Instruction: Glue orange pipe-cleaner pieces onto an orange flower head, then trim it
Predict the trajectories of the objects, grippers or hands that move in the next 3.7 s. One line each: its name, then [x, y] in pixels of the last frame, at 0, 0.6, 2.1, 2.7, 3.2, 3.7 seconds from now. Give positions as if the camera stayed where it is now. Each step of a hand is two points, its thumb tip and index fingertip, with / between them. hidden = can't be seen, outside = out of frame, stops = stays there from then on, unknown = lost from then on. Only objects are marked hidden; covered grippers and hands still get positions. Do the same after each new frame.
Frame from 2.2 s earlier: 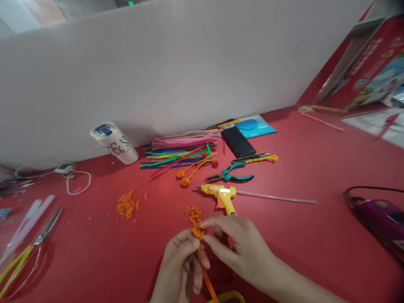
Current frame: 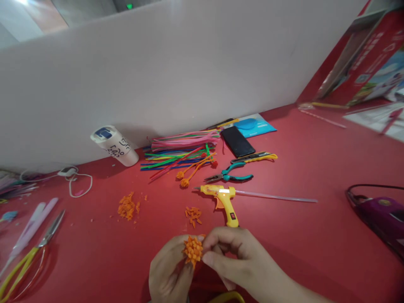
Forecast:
orange pipe-cleaner flower with stem: [193, 250] [193, 250] [197, 232] [189, 228] [181, 224] [178, 220]
yellow hot glue gun: [222, 197] [222, 197] [222, 197] [220, 195] [216, 188] [231, 207]
left hand: [195, 254]/[197, 245] [195, 254]/[198, 244] [202, 239]/[201, 250] [187, 236]/[186, 248] [178, 233]/[176, 244] [179, 226]/[180, 236]
right hand: [202, 256]/[205, 264] [201, 255]/[205, 264] [208, 237]/[207, 243] [218, 208]/[225, 214] [219, 194]/[227, 198] [221, 223]/[220, 227]

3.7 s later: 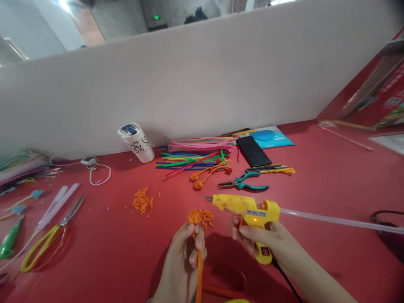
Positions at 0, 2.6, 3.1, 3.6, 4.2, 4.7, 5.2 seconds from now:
orange pipe-cleaner flower with stem: [195, 218] [200, 247] [198, 246] [194, 216] [191, 214] stops
yellow hot glue gun: [250, 212] [270, 245] [270, 245] [258, 249] [245, 254] stops
left hand: [196, 224]/[196, 234] [197, 251]/[203, 240] [196, 251]/[202, 242] [198, 224]/[201, 231] [196, 223]/[194, 230] stops
right hand: [240, 226]/[236, 231] [243, 243]/[245, 250] [246, 243]/[243, 242] unknown

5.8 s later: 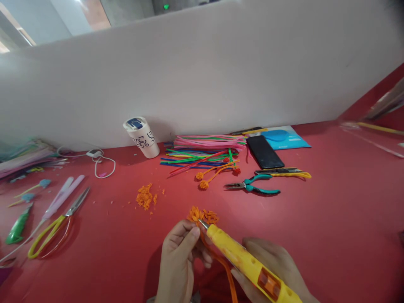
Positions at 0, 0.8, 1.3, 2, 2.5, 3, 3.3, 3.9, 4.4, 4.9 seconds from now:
orange pipe-cleaner flower with stem: [195, 215] [194, 215] [189, 210] [200, 217] [211, 222] [216, 227] [217, 228] [217, 236] [215, 245] [215, 249]
yellow hot glue gun: [254, 269] [251, 266] [248, 233] [245, 206] stops
small orange pipe-cleaner piece: hidden hidden hidden hidden [221, 231] [222, 233] [222, 235] [225, 245] hidden hidden
left hand: [201, 227]/[198, 231] [199, 224]/[197, 231] [194, 219]/[194, 223] [204, 225]/[203, 233] [215, 233]/[210, 239] [222, 238]/[218, 245] [223, 240]/[220, 245] [215, 246]/[221, 252] [205, 250]/[217, 242] [210, 252]/[222, 243]

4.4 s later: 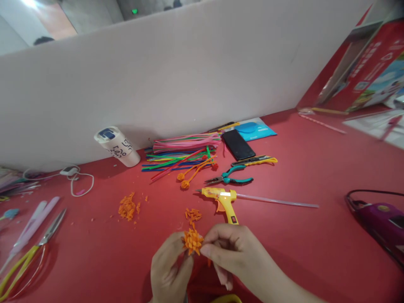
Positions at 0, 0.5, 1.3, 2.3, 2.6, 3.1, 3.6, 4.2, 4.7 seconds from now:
orange pipe-cleaner flower with stem: [193, 242] [192, 246] [192, 251] [193, 250] [193, 250] [193, 250] [188, 241] [193, 249] [196, 232]
left hand: [186, 248]/[194, 239] [189, 249]/[197, 239] [188, 255]/[198, 248] [188, 253]/[199, 248] [189, 254]/[199, 249] [188, 254]/[199, 249] [190, 245]/[193, 239] [195, 250]/[200, 241] [199, 241]/[199, 243]
right hand: [198, 247]/[203, 255] [200, 250]/[204, 255] [194, 256]/[202, 263] [196, 254]/[203, 258] [197, 255]/[203, 259] [195, 256]/[202, 259] [198, 252]/[204, 258] [202, 251]/[204, 251] [208, 240]/[204, 240]

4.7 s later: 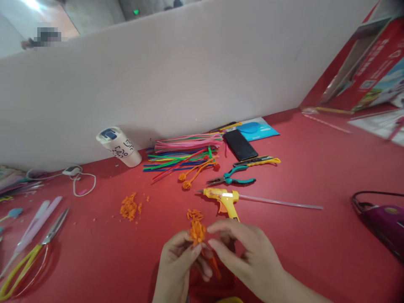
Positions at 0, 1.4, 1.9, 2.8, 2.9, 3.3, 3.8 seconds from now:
orange pipe-cleaner flower with stem: [198, 233] [198, 230] [190, 223] [174, 217] [174, 217] [174, 218] [179, 249]
yellow hot glue gun: [225, 199] [225, 199] [225, 199] [223, 232] [221, 236] [228, 240] [254, 233]
left hand: [201, 243]/[201, 245] [202, 239]/[201, 251] [192, 231]/[190, 240] [182, 223]/[184, 226] [180, 223]/[183, 226] [179, 224]/[183, 227] [177, 255]/[186, 243]
right hand: [210, 241]/[207, 241] [212, 231]/[207, 234] [227, 205]/[235, 212] [213, 240]/[223, 247] [212, 244]/[227, 253] [217, 245]/[229, 254] [237, 242]/[232, 224]

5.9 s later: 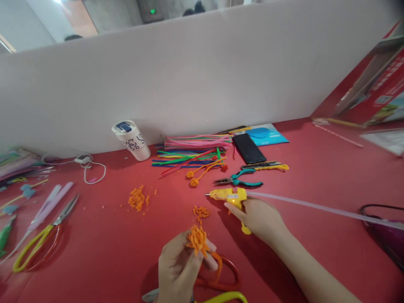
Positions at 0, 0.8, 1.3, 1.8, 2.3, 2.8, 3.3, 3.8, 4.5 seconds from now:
orange pipe-cleaner flower with stem: [198, 240] [205, 226] [207, 228] [208, 230] [208, 229] [202, 219] [192, 214] [192, 212] [189, 211]
yellow hot glue gun: [234, 199] [235, 196] [235, 196] [235, 196] [235, 196] [235, 197] [233, 199] [247, 198] [231, 227]
left hand: [205, 246]/[209, 248] [207, 234]/[210, 245] [207, 231]/[210, 250] [209, 234]/[211, 252] [206, 234]/[209, 250] [201, 226]/[205, 236] [197, 222]/[200, 226] [194, 219]/[199, 221] [191, 219]/[197, 222]
right hand: [229, 202]/[241, 217] [228, 237]/[224, 239] [223, 240]/[214, 233] [219, 235]/[215, 239] [219, 232]/[215, 241] [234, 205]/[245, 213] [235, 202]/[245, 212] [236, 208]/[232, 212] [222, 233]/[227, 242]

